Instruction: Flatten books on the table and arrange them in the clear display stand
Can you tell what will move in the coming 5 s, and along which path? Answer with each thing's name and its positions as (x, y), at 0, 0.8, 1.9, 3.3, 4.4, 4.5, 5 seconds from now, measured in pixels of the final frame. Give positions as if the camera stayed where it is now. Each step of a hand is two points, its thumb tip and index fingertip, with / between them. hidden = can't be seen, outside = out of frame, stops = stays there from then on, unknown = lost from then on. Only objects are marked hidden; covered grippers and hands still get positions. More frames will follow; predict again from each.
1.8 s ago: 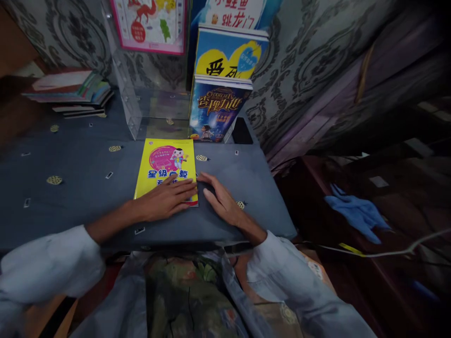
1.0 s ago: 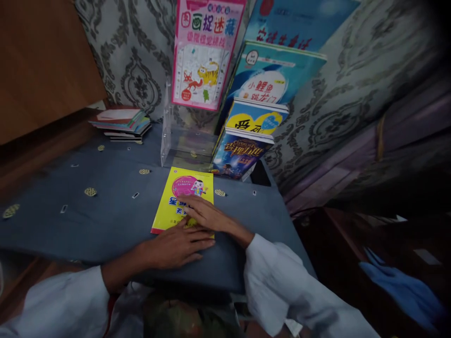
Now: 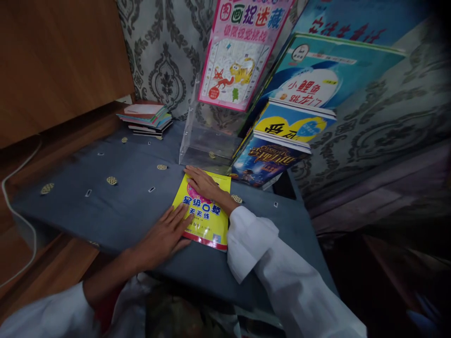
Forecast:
yellow workbook: (203, 208) (203, 208) (203, 208) (203, 208) (204, 199) (200, 194) (186, 193)
left hand: (190, 241)/(195, 217) (188, 238)/(195, 215) (193, 180)/(194, 172) (187, 172)/(185, 168) (192, 168)/(201, 177) (187, 165)/(196, 175) (168, 167)/(168, 173)
right hand: (187, 179)/(182, 170) (196, 190)/(195, 177) (210, 221)/(215, 197) (210, 252)/(213, 211) (205, 246)/(225, 192) (203, 246)/(219, 191) (205, 246)/(202, 202)

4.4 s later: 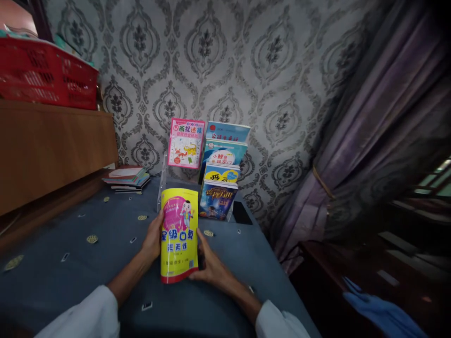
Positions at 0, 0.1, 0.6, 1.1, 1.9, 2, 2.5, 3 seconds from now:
yellow workbook: (179, 234) (176, 230) (164, 230) (163, 236) (163, 232) (163, 232) (164, 232) (167, 226)
left hand: (167, 209)/(175, 216) (164, 207)/(171, 215) (150, 210)/(150, 217) (153, 226)/(152, 224) (146, 223)/(150, 220) (146, 223)/(150, 220) (147, 221)/(150, 218) (147, 220)/(154, 218)
right hand: (185, 280)/(196, 227) (182, 277)/(191, 227) (182, 267)/(179, 237) (180, 267)/(179, 244) (182, 280)/(178, 242) (182, 280)/(178, 243) (185, 274)/(181, 243) (186, 260)/(184, 246)

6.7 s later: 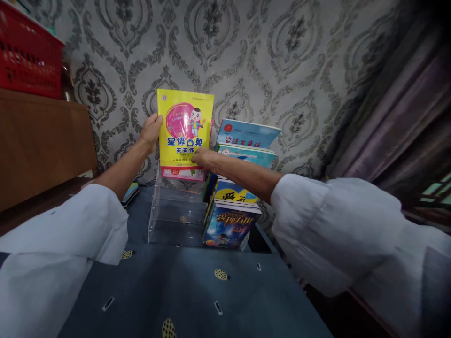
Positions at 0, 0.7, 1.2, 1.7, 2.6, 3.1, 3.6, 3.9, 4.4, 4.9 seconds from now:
yellow workbook: (185, 130) (183, 131) (182, 138) (184, 137) (183, 139) (186, 142) stops
left hand: (165, 115)/(167, 119) (164, 113)/(167, 121) (163, 118)/(162, 127) (166, 121)/(162, 130) (170, 133)/(169, 125) (167, 134)/(165, 126) (167, 139)/(172, 131) (172, 138)/(175, 134) (173, 138)/(177, 136) (172, 145)/(174, 136)
right hand: (190, 159)/(184, 156) (194, 147)/(190, 140) (200, 153)/(195, 149) (205, 158)/(202, 153) (204, 154)/(201, 150) (218, 115)/(210, 111) (223, 124)/(221, 123) (222, 123)/(221, 122) (221, 122)/(218, 121) (220, 119)/(215, 110)

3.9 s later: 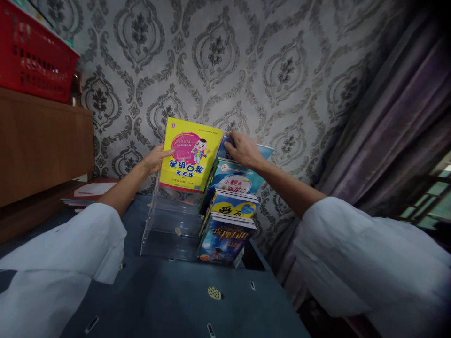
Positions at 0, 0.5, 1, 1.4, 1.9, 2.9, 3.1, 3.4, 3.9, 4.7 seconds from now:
left hand: (177, 152)/(179, 148) (178, 152)/(181, 150) (177, 159)/(179, 150) (175, 161)/(179, 150) (176, 161)/(179, 149) (180, 158)/(179, 151) (180, 158)/(180, 151) (181, 156)/(178, 151) (181, 157)/(181, 151) (174, 150)/(176, 149)
right hand: (226, 142)/(224, 141) (225, 141)/(221, 138) (224, 138)/(220, 129) (228, 144)/(226, 141) (227, 145)/(228, 142) (221, 136)/(217, 136) (223, 136)/(218, 136) stops

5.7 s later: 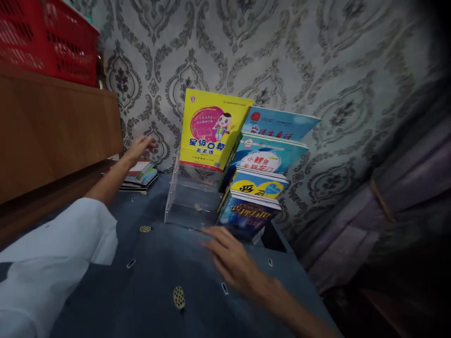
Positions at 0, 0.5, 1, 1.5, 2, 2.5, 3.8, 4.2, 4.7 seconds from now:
red-brown book with white panel: (135, 167) (130, 169) (125, 173) (119, 211) (125, 241) (124, 244) (216, 326) (217, 321) (213, 315)
left hand: (156, 139)/(157, 145) (139, 188)/(139, 175) (123, 186)/(133, 182) (124, 235)/(133, 230) (131, 229)/(132, 218) (128, 230)/(127, 216) (210, 274)/(207, 250) (164, 244)/(158, 228) (196, 261)/(202, 246)
right hand: (212, 250)/(196, 247) (199, 276)/(190, 273) (198, 276)/(189, 274) (198, 276)/(189, 273) (197, 276)/(188, 275) (197, 278)/(187, 277) (228, 280)/(216, 268) (207, 280)/(198, 261) (203, 275)/(196, 255)

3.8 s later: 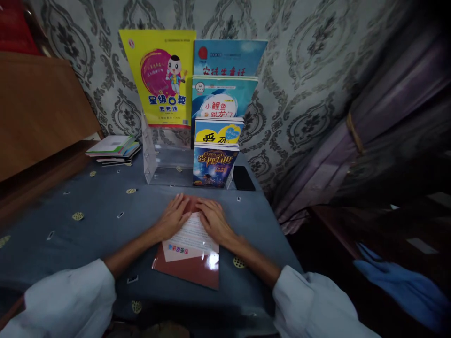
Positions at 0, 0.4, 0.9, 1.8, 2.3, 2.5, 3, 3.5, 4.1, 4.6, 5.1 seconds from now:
red-brown book with white panel: (190, 240) (190, 237) (188, 235) (189, 234) (187, 224) stops
left hand: (188, 213)/(187, 199) (150, 199)/(145, 190) (176, 206)/(183, 196) (175, 205)/(181, 199) (174, 205)/(180, 199) (175, 206)/(180, 199) (180, 203)/(183, 194) (181, 203)/(184, 193) (200, 236)/(213, 230) (200, 252)/(216, 250) (196, 234)/(208, 228)
right hand: (200, 213)/(192, 207) (184, 216)/(178, 206) (181, 213)/(176, 202) (209, 212)/(206, 202) (210, 211)/(204, 200) (210, 213)/(203, 203) (189, 206)/(185, 195) (210, 202)/(202, 194) (208, 202)/(202, 192) (205, 207)/(202, 195) (205, 207)/(202, 196)

